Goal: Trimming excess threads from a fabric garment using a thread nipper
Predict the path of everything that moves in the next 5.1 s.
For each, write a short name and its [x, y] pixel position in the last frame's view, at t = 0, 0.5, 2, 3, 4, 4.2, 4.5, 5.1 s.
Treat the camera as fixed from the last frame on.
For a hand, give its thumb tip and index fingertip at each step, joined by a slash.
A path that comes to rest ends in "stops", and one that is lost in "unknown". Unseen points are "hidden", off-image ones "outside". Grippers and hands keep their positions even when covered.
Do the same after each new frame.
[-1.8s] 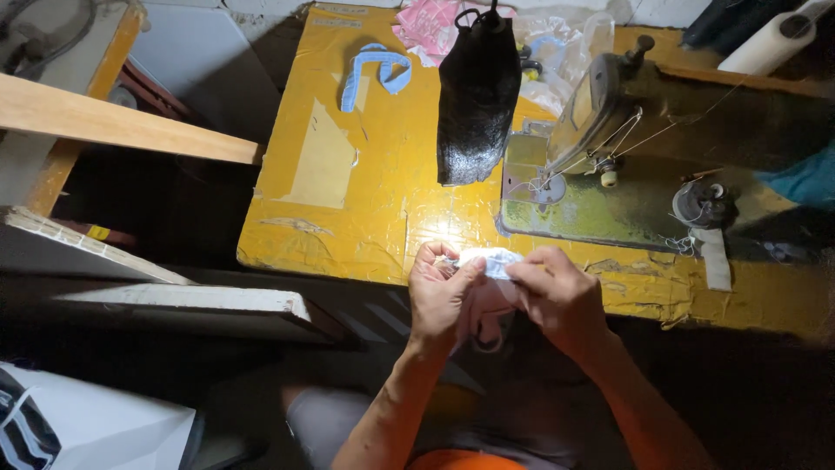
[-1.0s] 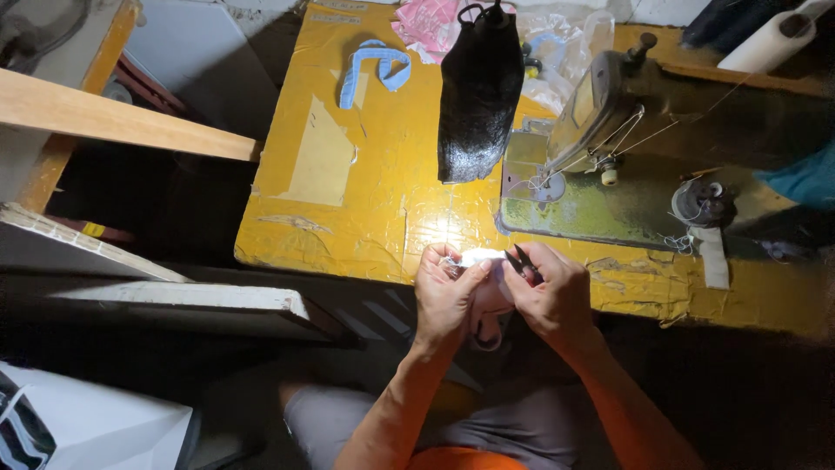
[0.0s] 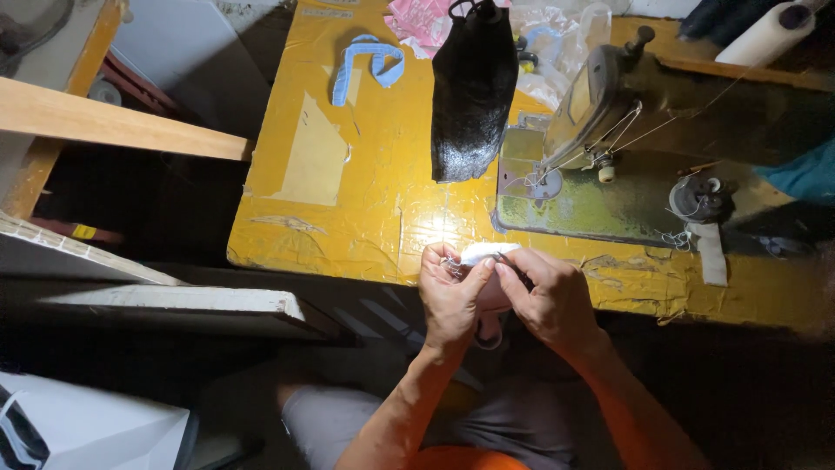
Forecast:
small dark thread nipper: [514, 269] [519, 268] [550, 256] [551, 262] [555, 252] [555, 252] [565, 253] [555, 267]
left hand: [489, 257]/[457, 259] [492, 258]/[459, 259] [494, 256]/[462, 256] [486, 256]/[456, 255] [494, 266]/[498, 265] [495, 264]/[500, 268] [498, 256]/[501, 264] [493, 254]/[496, 262]
right hand: [498, 265]/[502, 271] [501, 261]/[504, 269] [516, 256]/[538, 239] [520, 253]/[528, 244] [520, 244]/[522, 268] [524, 247]/[524, 267] [529, 244]/[536, 244] [523, 253]/[518, 265]

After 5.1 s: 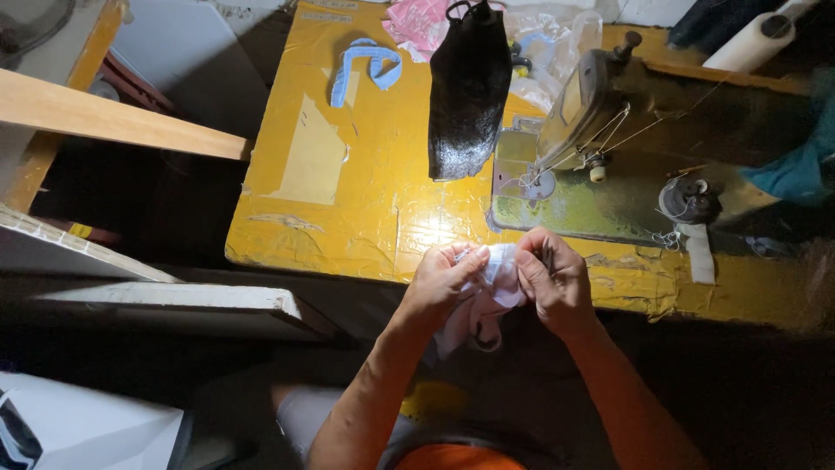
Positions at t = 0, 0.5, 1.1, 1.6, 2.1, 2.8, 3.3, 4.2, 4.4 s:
pale pink and white garment: [488, 287] [484, 285] [463, 280] [466, 285] [473, 281] [472, 285] [478, 281] [478, 293] [474, 293]
small dark thread nipper: [549, 262] [537, 257] [523, 251] [514, 263] [532, 260] [512, 267] [531, 255] [544, 269] [509, 253]
left hand: [490, 251]/[492, 259] [489, 248]/[492, 260] [448, 233]/[457, 242] [460, 238]/[465, 249] [470, 237]/[475, 244] [475, 241]/[477, 251] [471, 239]/[476, 250] [472, 290]/[475, 285] [474, 298]/[469, 294]
right hand: [519, 249]/[514, 261] [498, 259]/[502, 263] [488, 248]/[488, 250] [480, 251]/[480, 255] [504, 267]/[502, 238] [489, 268]/[491, 260] [509, 248]/[510, 239] [503, 269]/[498, 265] [489, 275]/[493, 283]

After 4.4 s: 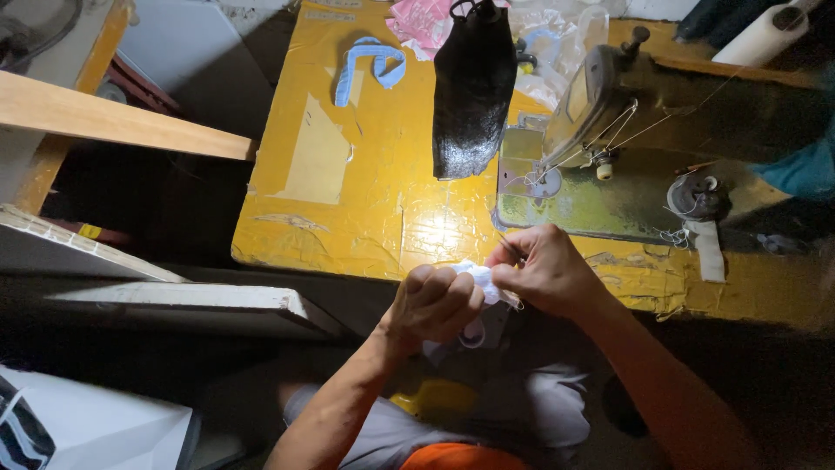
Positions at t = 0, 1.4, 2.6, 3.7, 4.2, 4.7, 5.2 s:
small dark thread nipper: [514, 252] [545, 244] [546, 265] hidden hidden [505, 267] [519, 268]
left hand: [479, 298]/[474, 293] [476, 299]/[469, 291] [451, 264]/[456, 271] [461, 283]/[461, 287] [466, 256]/[461, 247] [470, 257]/[466, 252] [463, 255]/[461, 251]
right hand: [494, 274]/[498, 282] [516, 242]/[508, 251] [511, 252]/[512, 269] [497, 264]/[492, 259] [502, 268]/[501, 283] [485, 269]/[488, 275] [499, 264]/[495, 262]

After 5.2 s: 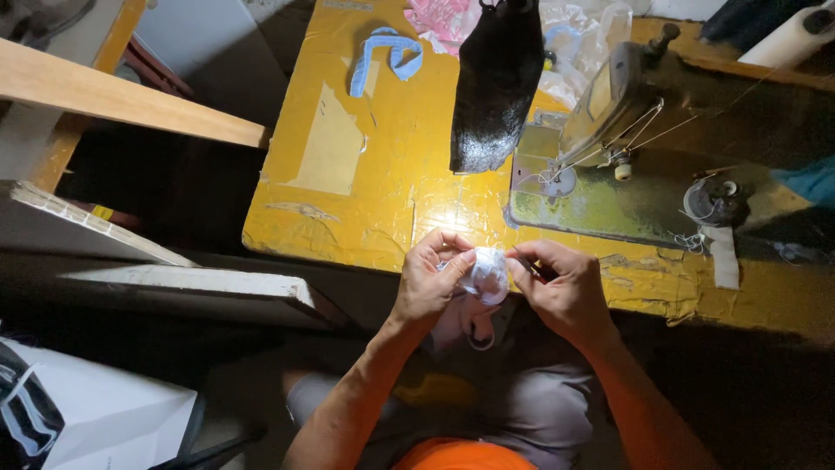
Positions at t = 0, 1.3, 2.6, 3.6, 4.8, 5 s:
small dark thread nipper: [531, 266] hidden [510, 278] [534, 273] [549, 273] [551, 273]
left hand: [474, 251]/[471, 247] [469, 237]/[465, 234] [474, 263]/[468, 251] [477, 262]/[467, 251] [488, 263]/[475, 254] [481, 262]/[468, 251]
right hand: [510, 261]/[506, 259] [484, 255]/[484, 255] [496, 284]/[496, 272] [510, 268]/[512, 261] [495, 287]/[502, 277] [527, 263]/[532, 268]

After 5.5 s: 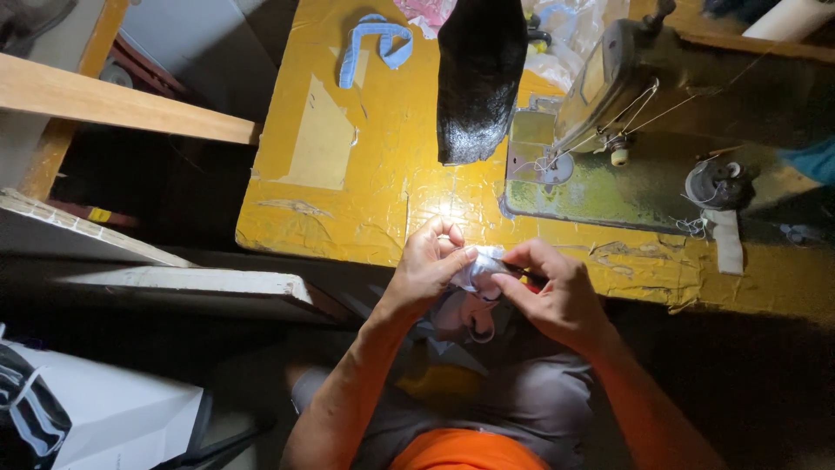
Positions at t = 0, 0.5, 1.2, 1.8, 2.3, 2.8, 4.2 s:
left hand: [477, 251]/[462, 242] [468, 250]/[454, 239] [482, 271]/[472, 230] [484, 291]/[474, 288] [478, 275]/[465, 283] [476, 271]/[464, 281] [478, 281]/[468, 280]
right hand: [498, 278]/[507, 261] [503, 277]/[509, 264] [492, 264]/[501, 266] [488, 272]/[495, 277] [494, 261]/[499, 271] [500, 271]/[507, 267] [503, 273]/[504, 271]

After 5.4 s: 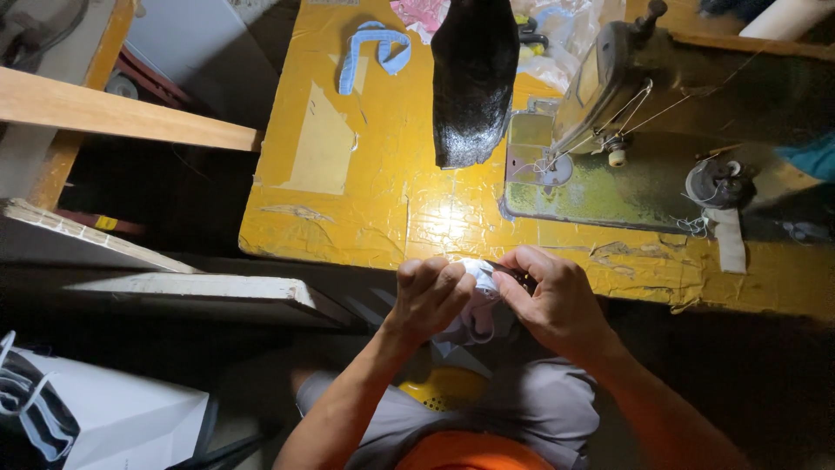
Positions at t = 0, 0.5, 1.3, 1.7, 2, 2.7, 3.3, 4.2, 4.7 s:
small dark thread nipper: [513, 273] [512, 272] [484, 273] [515, 270] [488, 275] [528, 278] [498, 276] [509, 281] [536, 257]
left hand: [479, 284]/[468, 282] [484, 290]/[469, 282] [482, 291]/[468, 287] [472, 278]/[466, 281] [472, 278]/[467, 283] [467, 271]/[463, 284] [468, 272]/[463, 283] [452, 250]/[454, 256] [470, 252]/[481, 259]
right hand: [494, 274]/[500, 275] [494, 273]/[498, 275] [496, 279]/[498, 271] [495, 276]/[489, 261] [487, 285]/[496, 269] [507, 284]/[513, 268] [486, 284]/[491, 282] [503, 278]/[493, 270] [501, 247]/[503, 260]

